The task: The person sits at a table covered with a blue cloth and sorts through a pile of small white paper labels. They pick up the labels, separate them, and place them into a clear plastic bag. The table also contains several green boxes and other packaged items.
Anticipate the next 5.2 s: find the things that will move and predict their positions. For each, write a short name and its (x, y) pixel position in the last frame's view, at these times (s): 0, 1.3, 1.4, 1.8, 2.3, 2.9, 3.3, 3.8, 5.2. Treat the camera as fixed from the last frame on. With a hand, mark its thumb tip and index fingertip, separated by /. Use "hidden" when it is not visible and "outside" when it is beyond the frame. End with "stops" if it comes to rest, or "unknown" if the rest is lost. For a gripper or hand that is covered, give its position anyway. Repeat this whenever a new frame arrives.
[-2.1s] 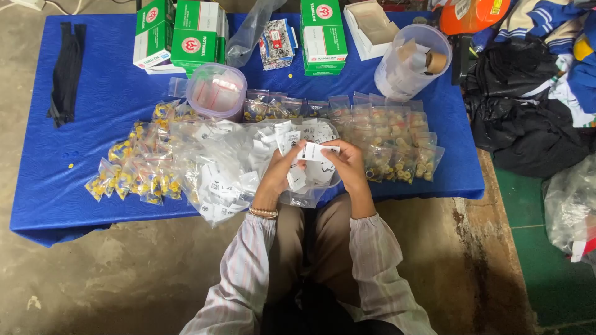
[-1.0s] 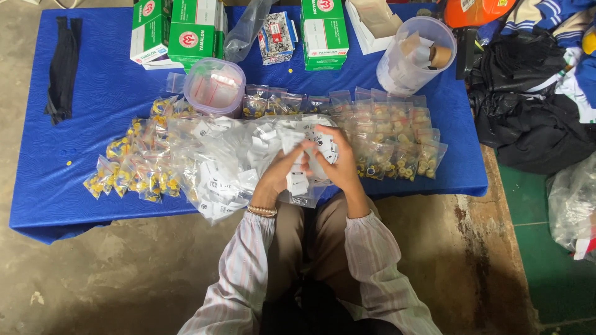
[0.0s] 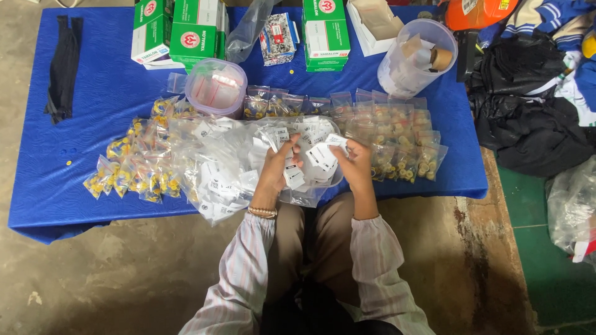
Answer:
white paper label: (333, 144) (319, 149) (316, 148) (313, 146) (311, 147) (307, 142) (309, 145) (298, 154) hidden
left hand: (296, 138)/(301, 136) (308, 145)/(303, 156) (316, 155)/(308, 157) (314, 154)/(304, 153) (315, 153)/(304, 147) (306, 134)/(291, 136) (314, 143)/(294, 137) (296, 139)/(293, 139) (294, 138)/(297, 139)
right hand: (334, 148)/(338, 154) (323, 144)/(325, 143) (323, 145)/(323, 143) (326, 147)/(332, 142) (349, 141)/(354, 138) (324, 148)/(321, 145) (316, 147)/(319, 145) (301, 157)/(307, 153) (316, 165)/(314, 161)

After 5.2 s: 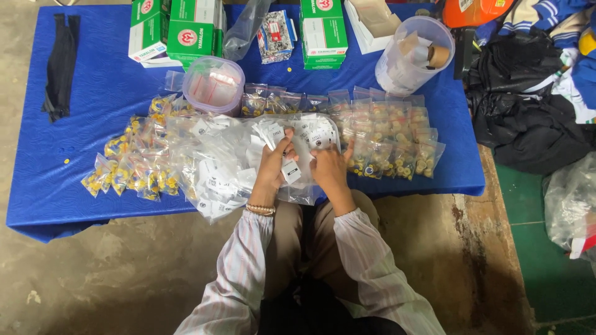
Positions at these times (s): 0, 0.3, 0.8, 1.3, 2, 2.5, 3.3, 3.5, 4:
bunch of white paper labels: (279, 150) (282, 148) (287, 151) (297, 162) (283, 153) (280, 151) (275, 147) stops
white paper label: hidden (325, 141) (327, 136) (314, 156) hidden hidden hidden hidden hidden
left hand: (292, 134)/(294, 135) (304, 139)/(298, 132) (299, 135)/(303, 137) (307, 133)/(307, 147) (291, 134)/(296, 130) (280, 132)/(287, 128) (270, 130)/(279, 128) (273, 128)/(281, 125) (277, 130)/(284, 128)
right hand: (314, 161)/(311, 156) (324, 149)/(323, 138) (327, 137)/(327, 134) (299, 157)/(306, 149) (293, 174)/(292, 164) (292, 177)/(293, 164) (295, 166)/(294, 169) (292, 167)/(300, 149) (312, 173)/(307, 159)

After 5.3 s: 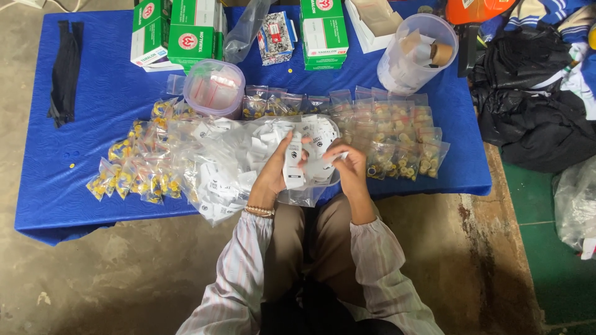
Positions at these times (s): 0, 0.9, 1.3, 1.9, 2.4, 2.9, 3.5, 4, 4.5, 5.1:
bunch of white paper labels: (292, 160) (299, 169) (299, 170) (299, 168) (279, 150) (274, 148) (278, 150) (277, 150) (280, 142) (272, 141)
white paper label: hidden hidden hidden hidden hidden hidden hidden (334, 154) (311, 142) (304, 145)
left hand: (292, 132)/(311, 141) (311, 138)/(311, 160) (314, 142)/(313, 164) (310, 138)/(316, 159) (287, 134)/(294, 144) (284, 136)/(288, 132) (272, 129)/(290, 130) (276, 133)/(288, 132) (312, 151)/(298, 138) (304, 147)/(293, 140)
right hand: (328, 160)/(324, 158) (307, 169)/(307, 167) (308, 174)/(302, 165) (310, 168)/(305, 164) (325, 155)/(325, 147) (305, 166)/(307, 156) (303, 172)/(306, 153) (328, 154)/(324, 149) (342, 140)/(335, 127) (325, 152)/(338, 132)

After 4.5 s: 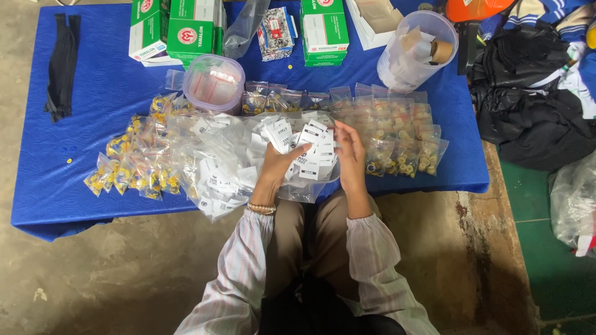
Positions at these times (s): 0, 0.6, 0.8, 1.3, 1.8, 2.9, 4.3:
left hand: (312, 147)/(298, 134) (303, 143)/(293, 136) (312, 154)/(302, 143) (314, 153)/(308, 144) (318, 145)/(312, 132) (284, 129)/(287, 128) (289, 131)/(297, 127)
right hand: (341, 136)/(335, 122) (324, 148)/(338, 127) (326, 138)/(327, 125) (320, 154)/(321, 149) (312, 147)/(313, 147) (318, 169)/(317, 161) (327, 151)/(324, 145)

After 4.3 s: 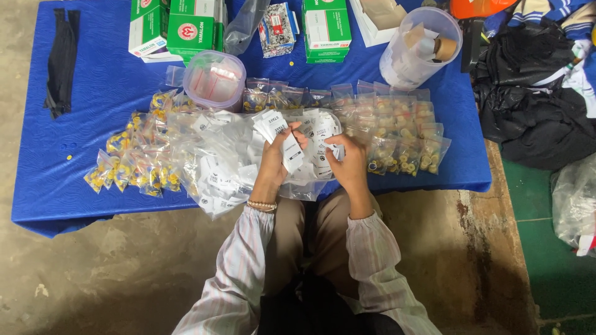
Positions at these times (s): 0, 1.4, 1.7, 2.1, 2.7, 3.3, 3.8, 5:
bunch of white paper labels: (281, 140) (290, 142) (285, 142) (287, 143) (292, 147) (293, 147) (292, 146) (279, 142)
left hand: (290, 128)/(299, 124) (295, 135)/(300, 141) (286, 123)/(303, 128) (288, 123)/(304, 130) (285, 120)/(311, 131) (287, 120)/(313, 132) (291, 121)/(312, 131) (288, 127)/(293, 126)
right hand: (329, 148)/(326, 142) (304, 153)/(296, 150) (289, 164)/(289, 153) (293, 161)/(295, 151) (296, 159)/(291, 154) (290, 164)/(292, 157) (296, 158)/(296, 157) (321, 169)/(320, 163)

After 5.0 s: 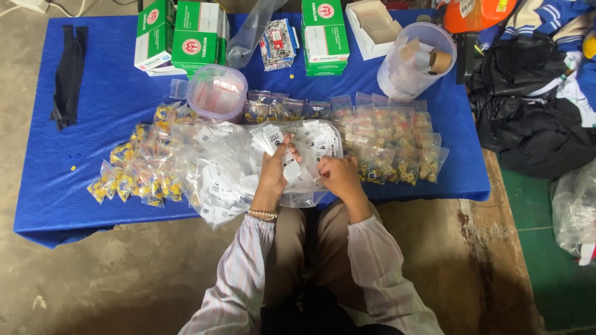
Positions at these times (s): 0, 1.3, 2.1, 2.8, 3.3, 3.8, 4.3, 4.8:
bunch of white paper labels: (280, 152) (279, 143) (290, 146) (294, 149) (295, 158) (286, 152) (286, 151) (281, 151)
white paper label: hidden (312, 142) (321, 148) (319, 147) (303, 156) hidden hidden hidden
left hand: (289, 137)/(294, 136) (316, 149)/(304, 142) (319, 154)/(312, 144) (322, 148)/(305, 146) (309, 140)/(302, 148) (296, 133)/(301, 141) (301, 136)/(299, 136) (295, 136)/(293, 132)
right hand: (322, 178)/(320, 172) (312, 162)/(318, 160) (322, 151)/(332, 145) (322, 150)/(323, 150) (316, 152)/(324, 143) (296, 168)/(306, 154) (298, 166)/(303, 158) (315, 180)/(311, 163)

